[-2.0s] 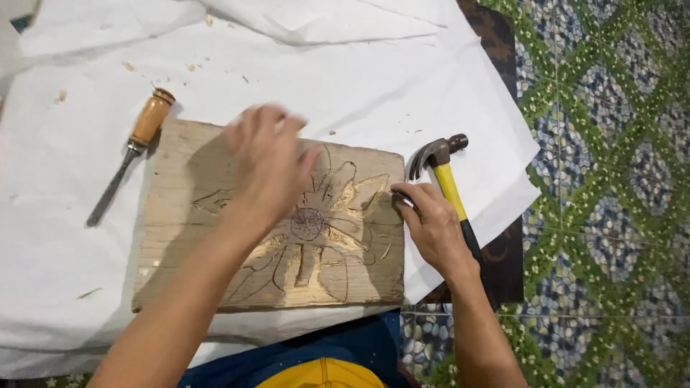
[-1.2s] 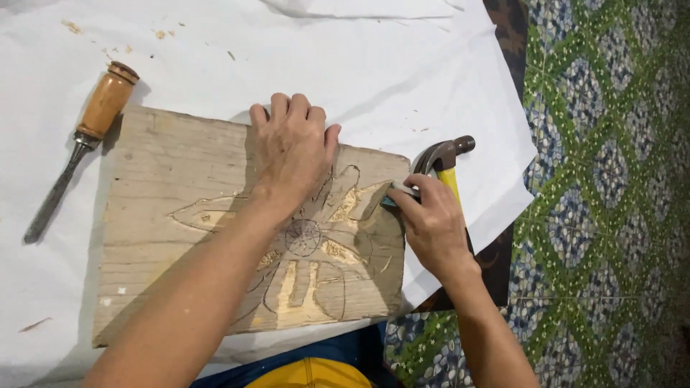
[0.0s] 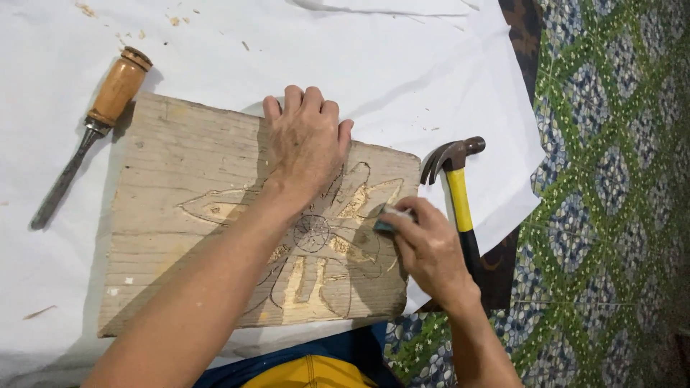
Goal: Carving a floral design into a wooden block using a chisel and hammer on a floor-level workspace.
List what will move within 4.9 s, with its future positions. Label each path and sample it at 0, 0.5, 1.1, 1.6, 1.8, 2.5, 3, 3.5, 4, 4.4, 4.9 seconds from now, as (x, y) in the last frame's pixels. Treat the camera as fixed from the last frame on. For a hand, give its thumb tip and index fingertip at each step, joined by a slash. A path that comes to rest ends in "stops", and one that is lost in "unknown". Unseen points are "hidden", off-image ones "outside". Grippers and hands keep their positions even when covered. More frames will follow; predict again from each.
folded blue-grey sandpaper: (390, 219) (389, 222) (407, 195) (389, 215) (394, 212) (386, 221) (403, 205) (406, 192) (386, 231) (409, 185) (389, 216)
right hand: (393, 222)/(381, 217) (389, 225)/(377, 220) (414, 196)/(400, 190) (396, 217)/(384, 208) (401, 213)/(391, 205) (389, 220)/(377, 218) (411, 205)/(399, 203) (415, 197)/(403, 188) (388, 234)/(373, 231) (416, 188)/(403, 181) (392, 218)/(379, 215)

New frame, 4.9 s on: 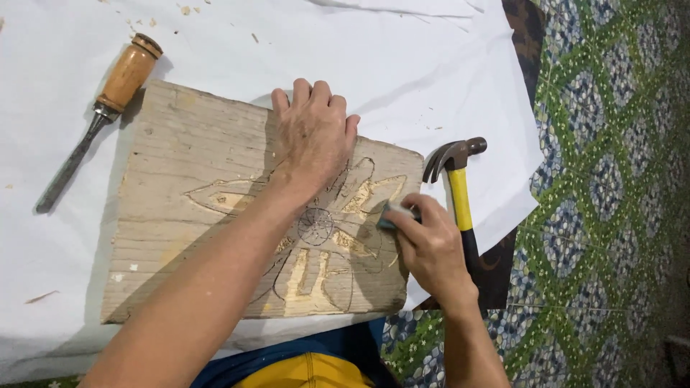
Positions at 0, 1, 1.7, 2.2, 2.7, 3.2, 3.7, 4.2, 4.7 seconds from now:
folded blue-grey sandpaper: (392, 216) (407, 197) (399, 207) (408, 221) (409, 199) (395, 212) (402, 200) (400, 206) (392, 221)
right hand: (395, 218)/(382, 215) (413, 199)/(402, 193) (401, 212)/(392, 203) (413, 221)/(401, 214) (415, 207)/(408, 192) (402, 215)/(387, 209) (408, 200)/(395, 195) (404, 209)/(395, 201) (396, 224)/(389, 214)

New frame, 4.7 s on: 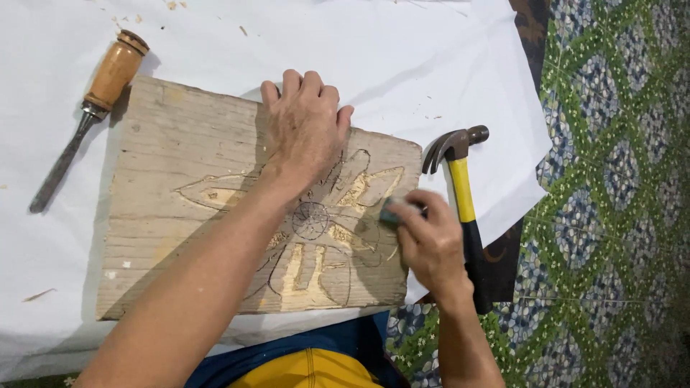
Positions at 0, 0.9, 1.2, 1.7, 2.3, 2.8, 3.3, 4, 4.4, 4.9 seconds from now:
folded blue-grey sandpaper: (395, 211) (402, 190) (394, 199) (405, 206) (397, 198) (408, 198) (385, 211) (374, 216) (400, 206) (384, 212)
right hand: (398, 214)/(390, 205) (408, 193)/(394, 187) (402, 199)/(389, 194) (408, 206)/(400, 199) (401, 199)/(391, 197) (413, 204)/(404, 193) (390, 211)/(374, 212) (384, 216)/(364, 214) (414, 211)/(406, 199) (388, 211)/(374, 210)

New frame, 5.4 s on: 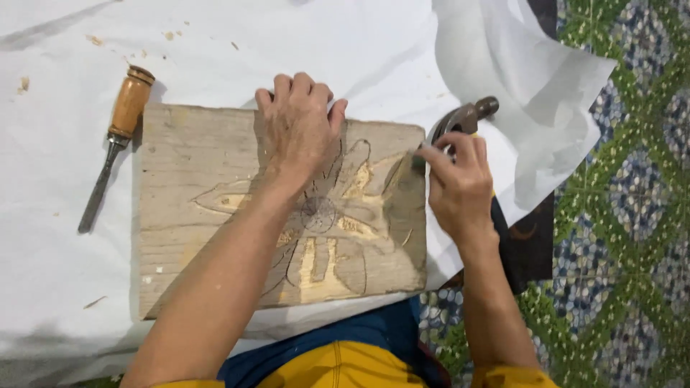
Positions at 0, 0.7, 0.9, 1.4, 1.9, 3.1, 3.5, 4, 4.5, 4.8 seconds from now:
folded blue-grey sandpaper: (422, 158) (398, 191) (400, 184) (416, 195) (395, 193) (421, 161) (413, 161) (401, 181) (397, 189) (401, 179)
right hand: (434, 155)/(417, 156) (396, 190)/(389, 193) (396, 185)/(391, 185) (425, 190)/(412, 189) (396, 189)/(387, 192) (428, 164)/(417, 159) (416, 157)/(408, 159) (408, 176)/(396, 175) (406, 188)/(389, 187) (406, 178)/(395, 182)

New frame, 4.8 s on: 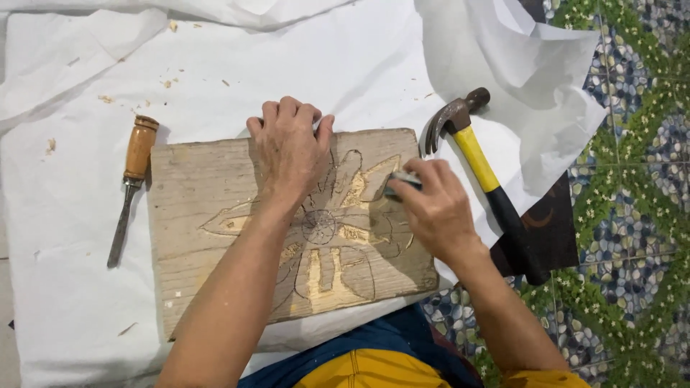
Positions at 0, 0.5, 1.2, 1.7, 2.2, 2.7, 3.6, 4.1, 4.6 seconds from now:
folded blue-grey sandpaper: (399, 184) (398, 200) (398, 201) (409, 170) (400, 187) (422, 189) (411, 193) (393, 261) (401, 286)
left hand: (330, 118)/(317, 120) (328, 117)/(316, 118) (326, 115)/(315, 117) (328, 115)/(318, 118) (327, 115)/(318, 118) (327, 110)/(318, 109) (263, 254)/(245, 239) (386, 269)/(380, 260) (388, 272)/(366, 273)
right hand: (404, 183)/(393, 188) (404, 196)/(393, 198) (405, 200)/(390, 199) (414, 168)/(402, 164) (404, 185)/(397, 189) (422, 195)/(413, 185) (419, 196)/(410, 192) (399, 261)/(398, 245) (404, 283)/(408, 247)

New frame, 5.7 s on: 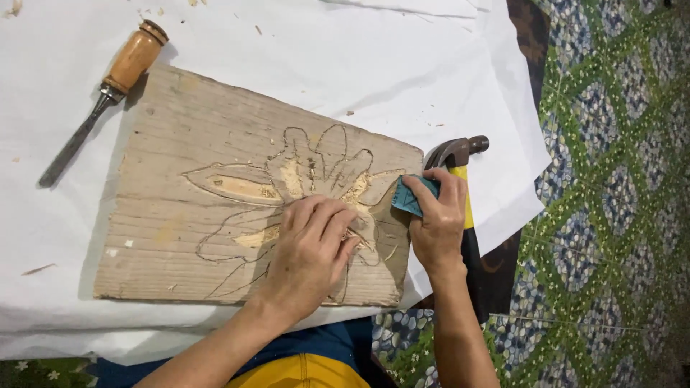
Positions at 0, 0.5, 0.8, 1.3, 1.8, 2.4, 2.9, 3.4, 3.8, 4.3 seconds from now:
folded blue-grey sandpaper: (412, 195) (392, 219) (391, 229) (400, 205) (396, 213) (421, 189) (409, 197) (410, 184) (406, 184) (413, 175)
left hand: (359, 237)/(357, 213) (357, 237)/(356, 211) (329, 231)/(328, 209) (256, 214)/(246, 192) stops
right hand: (421, 192)/(403, 178) (377, 217)/(384, 196) (379, 227)/(379, 209) (392, 205)/(389, 189) (384, 208)/(385, 195) (431, 191)/(413, 174) (406, 199)/(403, 180) (414, 191)/(403, 169) (404, 187)/(396, 169) (427, 171)/(419, 161)

